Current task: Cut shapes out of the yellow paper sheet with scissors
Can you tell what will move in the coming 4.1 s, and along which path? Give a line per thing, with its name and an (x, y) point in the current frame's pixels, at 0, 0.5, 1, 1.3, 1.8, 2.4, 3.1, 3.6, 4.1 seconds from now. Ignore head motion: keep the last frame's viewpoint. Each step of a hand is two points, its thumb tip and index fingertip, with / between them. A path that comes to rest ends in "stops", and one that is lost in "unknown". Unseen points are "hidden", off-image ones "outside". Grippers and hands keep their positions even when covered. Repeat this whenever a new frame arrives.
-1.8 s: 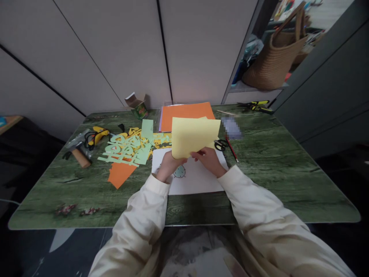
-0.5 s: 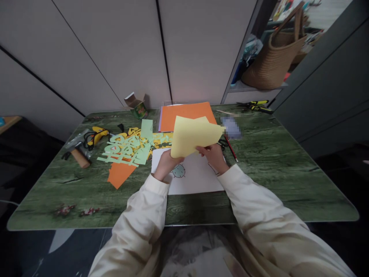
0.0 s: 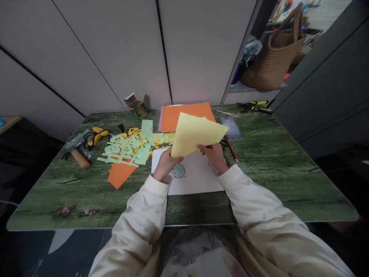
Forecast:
folded yellow paper sheet: (195, 134) (198, 131) (200, 128) (197, 130) (196, 134) (194, 133) (199, 130) (199, 132) (201, 137)
right hand: (197, 146)/(201, 152) (201, 142)/(203, 146) (203, 141)/(206, 148) (195, 149)/(196, 152) (189, 157)/(189, 158) (203, 144)/(205, 145) (211, 139)/(212, 142) (211, 139)/(213, 142) (204, 144)/(205, 146)

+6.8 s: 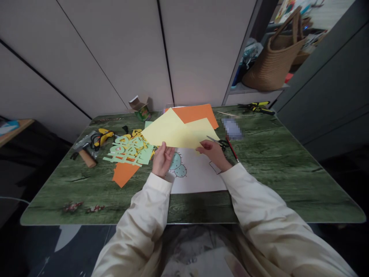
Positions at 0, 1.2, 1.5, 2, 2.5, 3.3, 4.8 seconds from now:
folded yellow paper sheet: (172, 132) (172, 131) (189, 140) (188, 147) (191, 141) (196, 138) (192, 138)
left hand: (165, 142)/(168, 143) (162, 141)/(165, 145) (176, 146)/(180, 148) (174, 146)/(173, 145) (176, 148)/(177, 145) (183, 149)/(182, 146) (182, 152)/(181, 146)
right hand: (197, 150)/(198, 148) (203, 146)/(200, 136) (203, 146)/(207, 130) (201, 147)/(200, 142) (208, 145)/(204, 143) (204, 142)/(206, 139) (219, 136)/(217, 130)

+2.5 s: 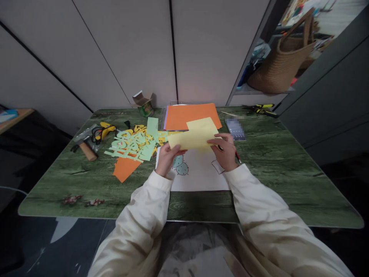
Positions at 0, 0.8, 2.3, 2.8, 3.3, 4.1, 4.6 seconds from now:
folded yellow paper sheet: (195, 139) (200, 136) (196, 136) (186, 132) (186, 135) stops
left hand: (180, 145)/(181, 142) (187, 147)/(186, 143) (185, 149)/(184, 144) (182, 146)/(181, 141) (175, 143)/(176, 138) (178, 148)/(174, 136) (175, 149)/(174, 134)
right hand: (212, 144)/(208, 142) (208, 141)/(210, 138) (223, 135)/(222, 130) unknown

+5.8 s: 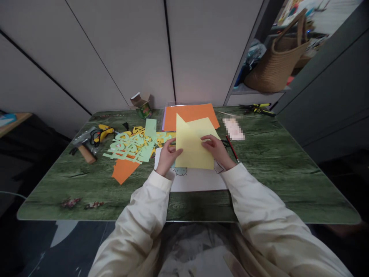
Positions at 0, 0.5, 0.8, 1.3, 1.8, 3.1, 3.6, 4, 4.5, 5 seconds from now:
folded yellow paper sheet: (191, 148) (187, 144) (187, 143) (189, 155) (193, 168) (192, 157) (192, 156) (191, 157) (188, 158) (186, 156)
left hand: (182, 149)/(176, 139) (179, 146)/(178, 141) (182, 149)/(181, 143) (180, 147)/(180, 149) (187, 153)/(179, 160) (185, 148)/(185, 142) (185, 148)/(185, 142) (186, 149)/(182, 142) stops
right hand: (202, 144)/(202, 140) (201, 151)/(199, 141) (203, 147)/(201, 141) (204, 146)/(205, 144) (200, 163)/(196, 160) (198, 146)/(202, 150) (198, 146)/(203, 151) (198, 146)/(199, 149) (198, 148)/(197, 150) (195, 149)/(194, 151)

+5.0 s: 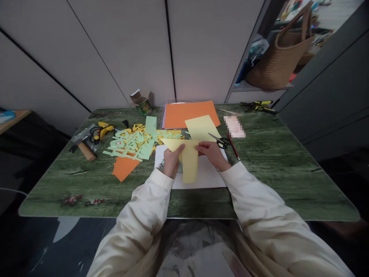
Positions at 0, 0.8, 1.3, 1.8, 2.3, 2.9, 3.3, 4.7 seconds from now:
folded yellow paper sheet: (187, 154) (183, 150) (180, 148) (181, 144) (177, 142) (177, 142) (188, 152) (194, 165)
left hand: (185, 145)/(181, 142) (181, 143)/(178, 140) (176, 141)/(173, 140) (184, 145)/(182, 145) (181, 143)/(179, 146) (179, 141)/(177, 144) (184, 145)/(188, 151) (196, 158)/(193, 156)
right hand: (195, 147)/(194, 148) (192, 155)/(191, 156) (190, 158)/(192, 161) (192, 155)/(194, 159) (190, 159)/(191, 161) (191, 158)/(189, 161) (199, 147)/(201, 144) (201, 143)/(202, 144)

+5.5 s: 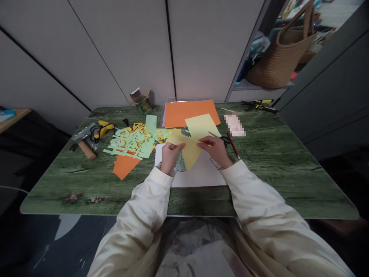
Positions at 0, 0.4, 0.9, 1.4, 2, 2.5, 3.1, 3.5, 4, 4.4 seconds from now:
folded yellow paper sheet: (189, 148) (190, 139) (189, 128) (192, 130) (193, 131) (199, 130) (199, 130) (194, 140) (195, 141) (196, 147)
left hand: (186, 144)/(183, 141) (186, 150)/(187, 140) (180, 141)/(182, 135) (180, 141)/(185, 138) (181, 141)/(185, 137) (181, 142)/(182, 139) (181, 143)/(181, 140) (186, 152)/(185, 142) (191, 156)/(189, 142) (195, 163)/(192, 138)
right hand: (198, 144)/(198, 144) (204, 144)/(201, 143) (203, 142)/(206, 129) (202, 139)/(202, 141) (204, 138)/(202, 140) (208, 135)/(211, 141) (210, 134)/(210, 140) (204, 139)/(206, 143) (207, 137)/(207, 139) (207, 138)/(207, 140)

